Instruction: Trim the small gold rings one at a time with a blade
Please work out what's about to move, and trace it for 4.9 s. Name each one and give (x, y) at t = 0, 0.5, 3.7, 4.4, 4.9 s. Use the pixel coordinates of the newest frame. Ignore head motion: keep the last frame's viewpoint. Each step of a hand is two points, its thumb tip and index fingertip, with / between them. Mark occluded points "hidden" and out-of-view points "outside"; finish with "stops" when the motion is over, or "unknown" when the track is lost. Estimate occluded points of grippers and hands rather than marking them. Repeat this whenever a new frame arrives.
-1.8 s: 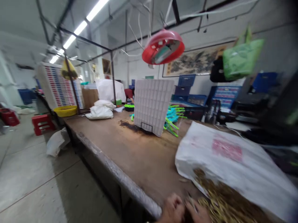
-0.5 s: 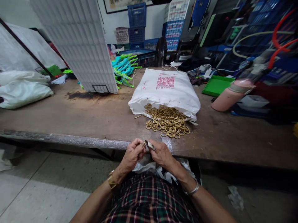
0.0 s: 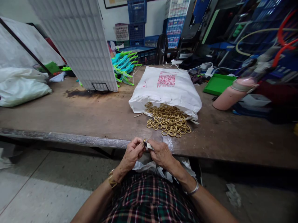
small blade with white-wrapped handle: (149, 146) (147, 146) (138, 138) (152, 134) (156, 142)
bunch of small gold rings: (144, 143) (142, 144) (132, 146) (145, 140) (151, 139)
left hand: (144, 143)/(142, 145) (142, 142)/(141, 146) (128, 142)/(131, 149) (144, 138)/(145, 142) (150, 138)/(150, 142)
right hand: (152, 149)/(147, 148) (151, 148)/(146, 147) (131, 141)/(133, 145) (146, 134)/(146, 141) (154, 142)/(152, 144)

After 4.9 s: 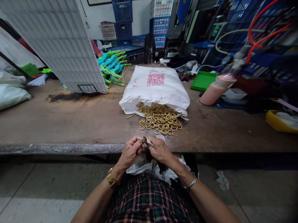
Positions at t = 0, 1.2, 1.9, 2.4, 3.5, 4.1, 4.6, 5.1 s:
small blade with white-wrapped handle: (149, 142) (145, 142) (140, 129) (139, 140) (140, 135) (137, 143) stops
bunch of small gold rings: (143, 141) (141, 143) (130, 153) (127, 151) (129, 152) (127, 151) (128, 151) (129, 149)
left hand: (142, 140)/(143, 143) (141, 143)/(142, 150) (134, 141)/(137, 140) (130, 139)/(134, 138) (130, 140)/(130, 144) stops
right hand: (147, 143)/(145, 146) (149, 145)/(145, 144) (143, 132)/(142, 128) (133, 142)/(131, 141) (133, 139)/(134, 142) (137, 144)/(135, 147) (139, 145)/(135, 146) (138, 146)/(135, 145)

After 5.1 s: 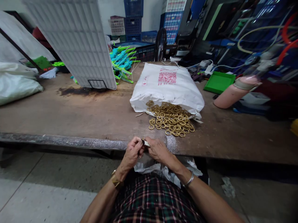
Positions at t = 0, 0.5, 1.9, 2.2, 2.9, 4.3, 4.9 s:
small blade with white-wrapped handle: (146, 143) (151, 126) (155, 132) (156, 131) (156, 132) (151, 121) (152, 131)
bunch of small gold rings: (141, 148) (135, 152) (142, 143) (145, 143) (146, 143) (137, 150) (138, 145)
small gold ring: (151, 127) hidden (147, 138) (150, 140) (149, 137) hidden hidden
left hand: (142, 141)/(141, 144) (138, 140)/(138, 144) (146, 139)/(146, 136) (150, 139)/(150, 141) (147, 138)/(147, 142) (139, 138)/(140, 142) (141, 133)/(141, 133)
right hand: (148, 146)/(145, 144) (152, 128)/(153, 125) (149, 137)/(148, 136) (149, 135)/(150, 137) (151, 133)/(150, 139) (153, 122)/(153, 121) (149, 132)/(148, 131)

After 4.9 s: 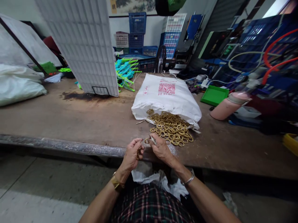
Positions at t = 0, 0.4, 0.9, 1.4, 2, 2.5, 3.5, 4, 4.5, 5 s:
small blade with white-wrapped handle: (153, 139) (153, 141) (155, 141) (148, 148) (154, 130) (152, 128) (158, 132) (159, 134) (157, 135) (157, 138)
bunch of small gold rings: (139, 152) (143, 150) (144, 152) (143, 150) (140, 157) (137, 153) (147, 141) (147, 141) (148, 146) (146, 145)
small gold ring: (153, 130) (153, 130) (153, 130) (153, 130) hidden hidden (152, 138) (153, 138) (153, 142) (152, 139)
left hand: (142, 141)/(142, 141) (145, 145)/(144, 147) (147, 146)/(146, 149) (146, 146)/(146, 150) (141, 145)/(142, 150) (139, 142)/(140, 146) (151, 139)/(154, 138) (154, 138)/(153, 141) (154, 141)/(152, 145) (152, 139)/(150, 143)
right hand: (149, 140)/(148, 139) (148, 141)/(148, 145) (151, 141)/(150, 146) (151, 152)/(147, 150) (156, 132)/(154, 130) (152, 130)/(153, 128) (153, 135)/(152, 136) (153, 136)/(153, 139) (153, 136)/(154, 141) (153, 140)/(149, 140)

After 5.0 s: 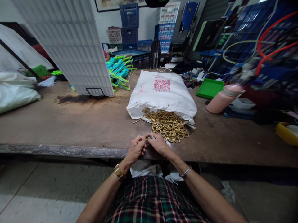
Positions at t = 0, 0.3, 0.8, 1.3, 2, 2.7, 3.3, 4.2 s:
small blade with white-wrapped handle: (153, 137) (154, 135) (151, 135) (149, 140) (149, 135) (142, 134) (147, 134) (149, 134)
bunch of small gold rings: (142, 144) (141, 143) (140, 142) (140, 142) (136, 149) (131, 150) (135, 143) (139, 144)
small gold ring: (147, 138) (147, 138) (143, 136) (143, 137) (141, 137) (141, 139) (140, 139) (143, 138)
left hand: (147, 139)/(145, 142) (147, 138)/(145, 142) (147, 139)/(145, 143) (146, 138)/(145, 142) (139, 139)/(139, 143) (135, 141)/(134, 141) (140, 138)/(141, 141) (141, 139)/(141, 142)
right hand: (149, 139)/(145, 139) (150, 137)/(146, 135) (147, 136)/(148, 142) (150, 143)/(149, 145) (150, 137)/(149, 136) (145, 137)/(144, 135) (142, 135)/(144, 139) (146, 136)/(145, 140)

